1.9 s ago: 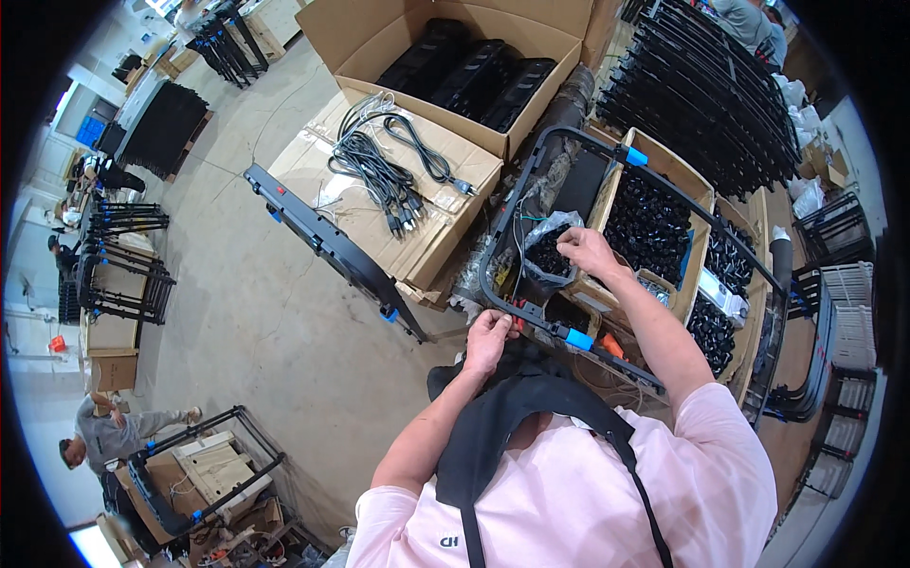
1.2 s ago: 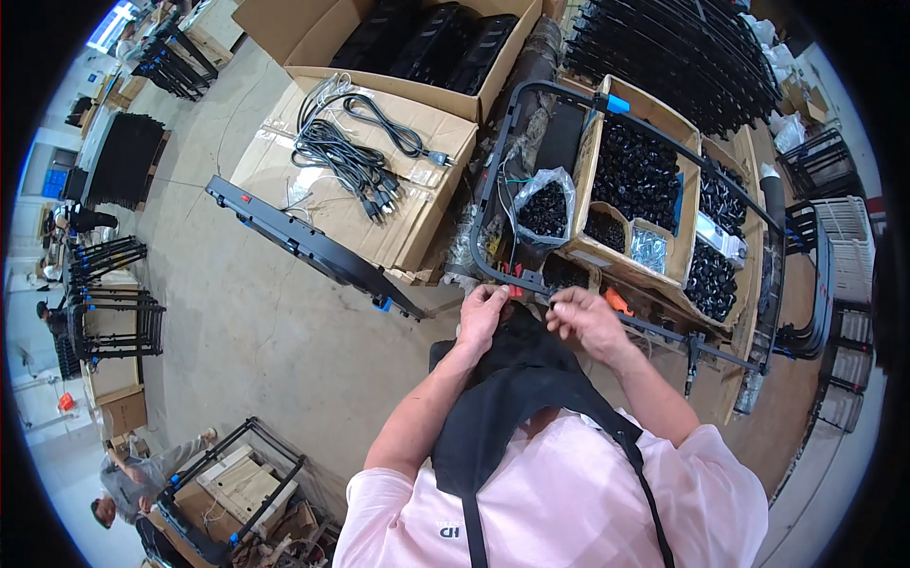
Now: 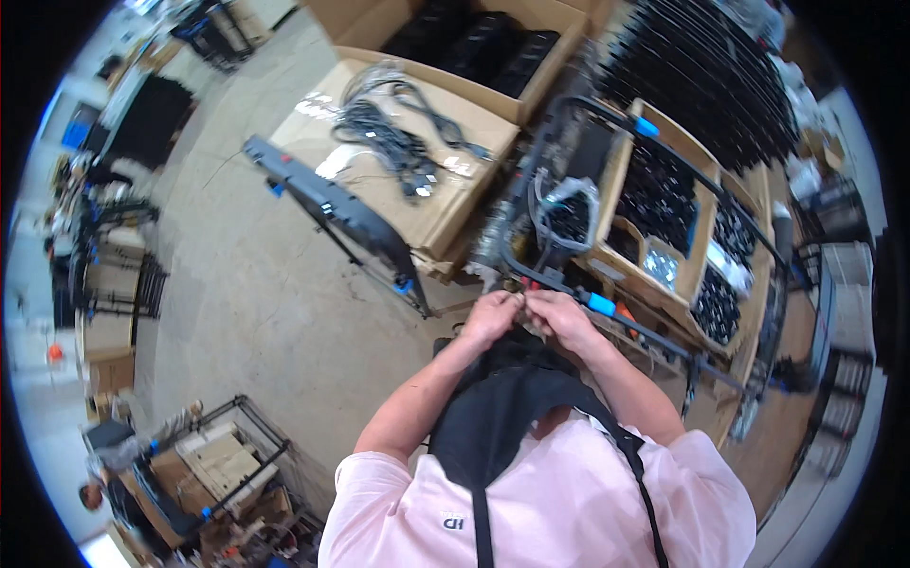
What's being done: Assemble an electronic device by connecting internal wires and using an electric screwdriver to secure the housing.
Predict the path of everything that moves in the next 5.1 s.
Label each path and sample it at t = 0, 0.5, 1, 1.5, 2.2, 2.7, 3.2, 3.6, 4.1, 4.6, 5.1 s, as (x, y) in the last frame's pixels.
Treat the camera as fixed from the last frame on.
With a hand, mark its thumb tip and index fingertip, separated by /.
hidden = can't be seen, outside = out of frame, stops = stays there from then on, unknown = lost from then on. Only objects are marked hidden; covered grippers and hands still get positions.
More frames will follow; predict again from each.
red-handled pliers: (532, 283) (532, 283) (532, 283) (532, 283) (532, 283) (532, 283) (529, 279) (536, 343) (522, 335) (521, 333) (510, 335)
small black cord clip: hidden hidden hidden (511, 292) (507, 291) (514, 296) (510, 305) (513, 309) (509, 313) (511, 307) (517, 300)
left hand: (521, 296)/(522, 306) (517, 297)/(520, 289) (518, 294)/(519, 284) (511, 298)/(514, 303) (508, 298)/(512, 301) (509, 300)/(514, 305) (512, 309)/(516, 315) (514, 308)/(520, 314) (508, 306)/(512, 311) (510, 304)/(508, 306) (520, 292)/(515, 303)
right hand: (530, 305)/(525, 305) (523, 284)/(520, 280) (521, 287)/(516, 280) (519, 291)/(510, 286) (518, 291)/(515, 286) (537, 323)/(545, 301) (526, 292)/(535, 297) (530, 364)/(541, 338) (530, 359)/(542, 322) (527, 359)/(542, 319) (501, 365)/(538, 326)

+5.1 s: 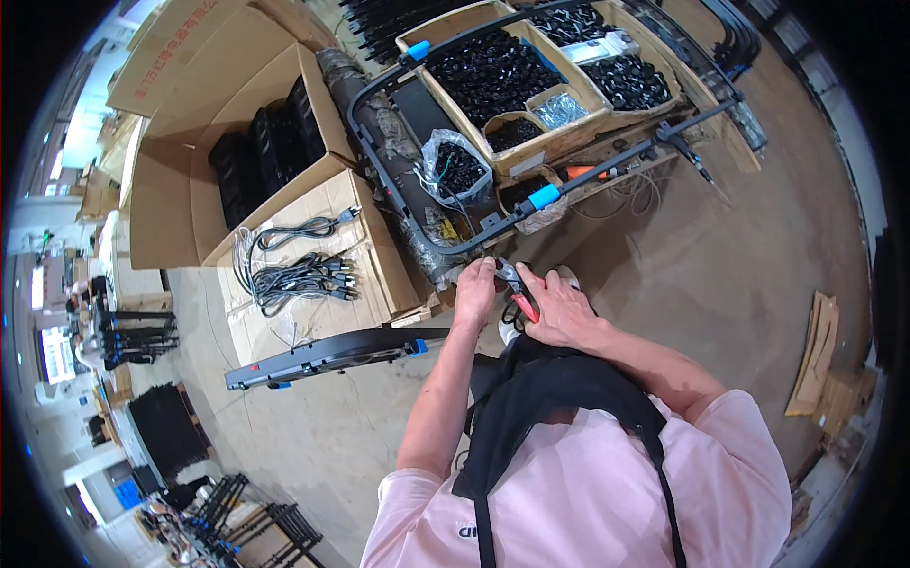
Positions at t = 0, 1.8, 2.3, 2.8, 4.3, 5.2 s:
red-handled pliers: (518, 294) (531, 280) (508, 256) (489, 237) stops
black vented housing cover: hidden hidden hidden hidden (363, 125) (410, 166)
black power cord: (495, 270) (483, 285) stops
left hand: (490, 258)/(499, 267) (469, 206)/(460, 217) (474, 211)/(464, 201) (316, 158)/(315, 159) (369, 196)/(372, 196) (421, 233)/(406, 230)
right hand: (537, 319)/(526, 265) (537, 303)/(536, 293) (500, 256)/(493, 230) (508, 261)/(502, 237) (414, 129)/(413, 133) (432, 176)/(429, 181)

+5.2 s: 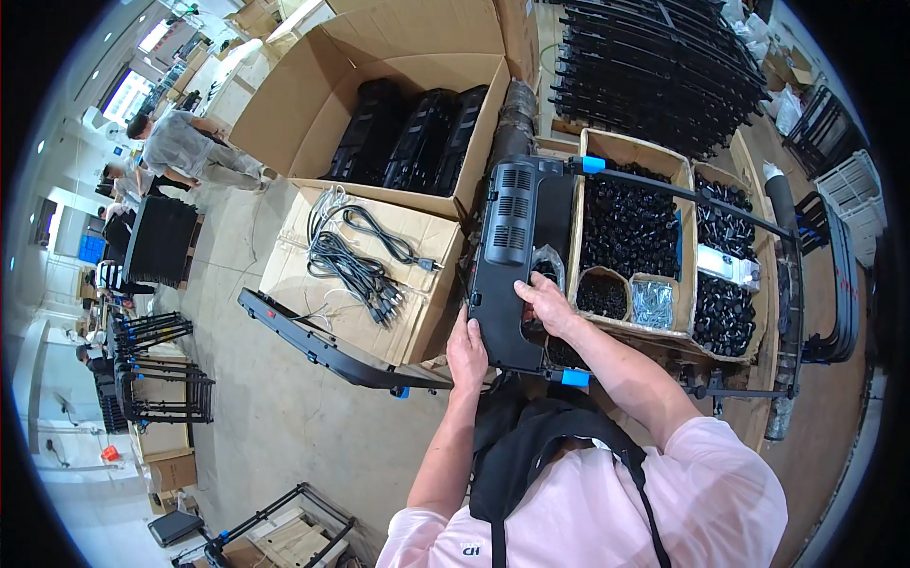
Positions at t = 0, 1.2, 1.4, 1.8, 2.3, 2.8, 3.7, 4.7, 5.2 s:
orange power screwdriver: (632, 360) (632, 360) (632, 360) (632, 360) (632, 363) (653, 377) (690, 433) (599, 320) (534, 243)
handful of small black screws: hidden hidden hidden hidden (572, 358) (576, 356) (574, 359) (530, 331) (511, 287)
left hand: (472, 321)/(464, 306) (512, 388)/(511, 381) (564, 394)/(566, 390) (575, 366)/(581, 347) (573, 364)/(575, 353) (583, 342)/(582, 348) (574, 344)/(584, 349) (519, 305)/(533, 307) (499, 264)/(514, 264)
right hand: (516, 284)/(512, 283) (631, 307)/(620, 309) (644, 410)/(636, 419) (619, 402)/(613, 408) (622, 352)/(614, 356) (656, 374)/(652, 368) (657, 437)/(678, 401) (578, 337)/(585, 293) (526, 268)/(530, 227)

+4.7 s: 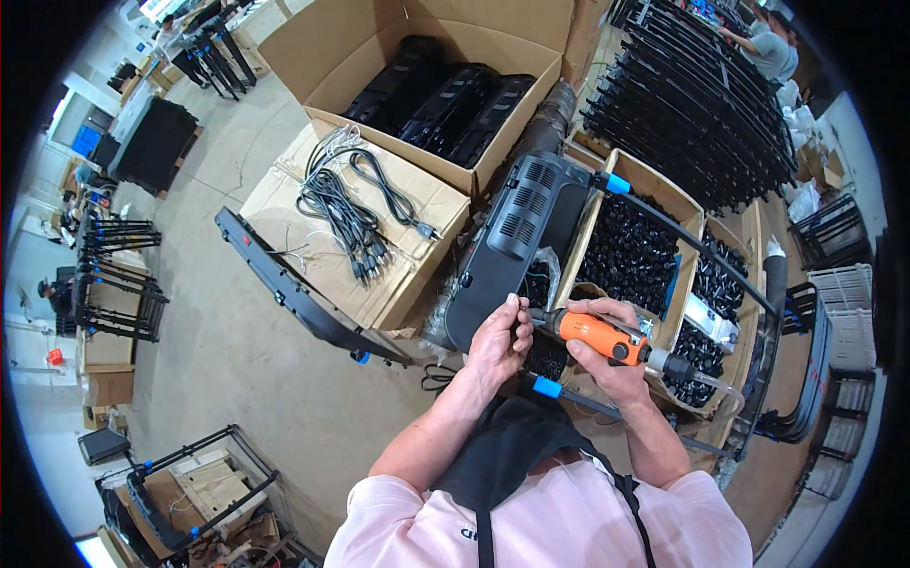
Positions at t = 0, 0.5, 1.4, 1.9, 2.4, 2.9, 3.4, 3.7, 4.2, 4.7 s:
orange power screwdriver: (603, 337) (566, 248) (524, 210) (524, 208) (525, 209) (539, 210) (520, 212) (516, 210) (589, 286) (540, 311)
handful of small black screws: (515, 328) (507, 278) (525, 287) hidden hidden hidden hidden hidden hidden hidden
left hand: (511, 298)/(524, 304) (501, 252)/(516, 256) (517, 266)/(531, 262) (475, 300)/(486, 300) (481, 291)/(460, 289) (486, 293)/(470, 294) (483, 301)/(462, 295) (479, 317)/(455, 302) (473, 345)/(458, 317) (467, 346)/(443, 309)
right hand: (571, 347)/(591, 306) (538, 264)/(554, 224) (499, 225)/(509, 192) (498, 221)/(506, 189) (498, 223)/(504, 190) (507, 222)/(516, 188) (497, 225)/(500, 201) (491, 224)/(496, 196) (581, 283)/(572, 274) (538, 310)/(529, 300)

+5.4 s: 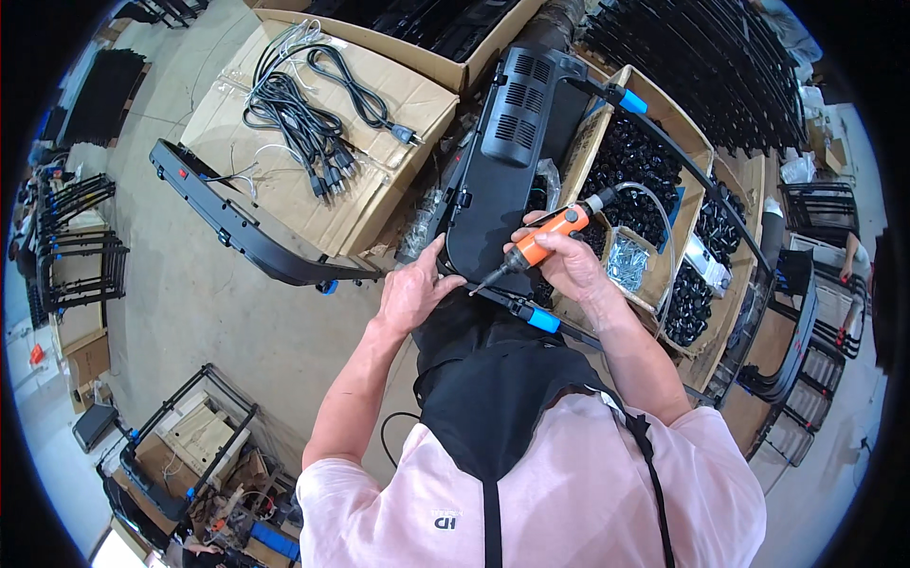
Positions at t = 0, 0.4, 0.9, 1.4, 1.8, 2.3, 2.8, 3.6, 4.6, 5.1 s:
orange power screwdriver: (549, 237) (542, 239) (525, 242) (524, 244) (611, 278) (621, 355) (614, 373) (572, 353) (548, 335) (541, 329)
handful of small black screws: hidden hidden hidden hidden (449, 310) (513, 350) (516, 337) (498, 344) (493, 335) (494, 334)
left hand: (460, 282)/(438, 230) (454, 282)/(420, 227) (442, 270)/(421, 226) (441, 263)/(421, 227) (435, 289)/(450, 282) (512, 327)/(520, 325) (511, 304)/(524, 313) (499, 314)/(516, 320) (493, 311)/(508, 317) (494, 306)/(505, 314)
right hand: (542, 236)/(528, 219) (530, 239)/(520, 220) (511, 243)/(502, 226) (513, 244)/(503, 226) (601, 283)/(589, 243) (600, 365)/(612, 322) (586, 380)/(606, 343) (544, 358)/(557, 319) (524, 344)/(527, 308) (520, 343)/(519, 308)

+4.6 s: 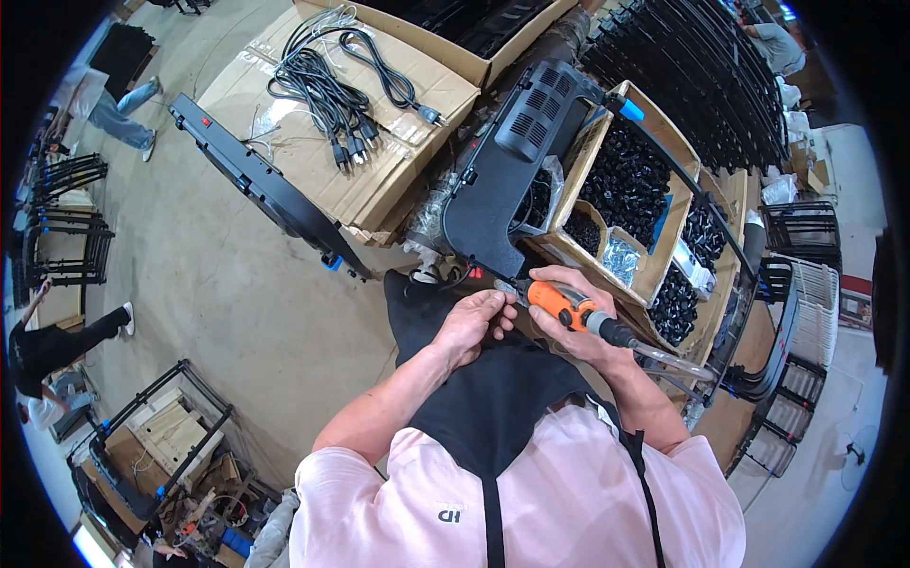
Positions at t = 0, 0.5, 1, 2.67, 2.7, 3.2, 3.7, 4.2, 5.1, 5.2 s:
orange power screwdriver: (562, 305) (555, 299) (578, 318) (549, 263) (549, 261) (536, 216) (494, 199) (513, 192) (683, 131) (687, 110)
handful of small black screws: (498, 318) (499, 316) (494, 299) (464, 272) (465, 270) (478, 249) (473, 265) (454, 248) (597, 165) (601, 170)
left hand: (499, 293)/(513, 301) (500, 289)/(510, 297) (487, 265)/(501, 271) (454, 241)/(471, 250) (455, 237)/(473, 245) (468, 221)/(489, 225) (481, 235)/(493, 249) (458, 216)/(470, 230) (592, 140)/(607, 149) (600, 145)/(614, 154)
right hand: (538, 314)/(542, 278) (534, 314)/(534, 279) (545, 325)/(553, 283) (515, 277)/(524, 225) (515, 274)/(524, 223) (501, 227)/(512, 183) (469, 211)/(470, 182) (479, 204)/(486, 164) (658, 123)/(670, 105) (665, 102)/(675, 88)

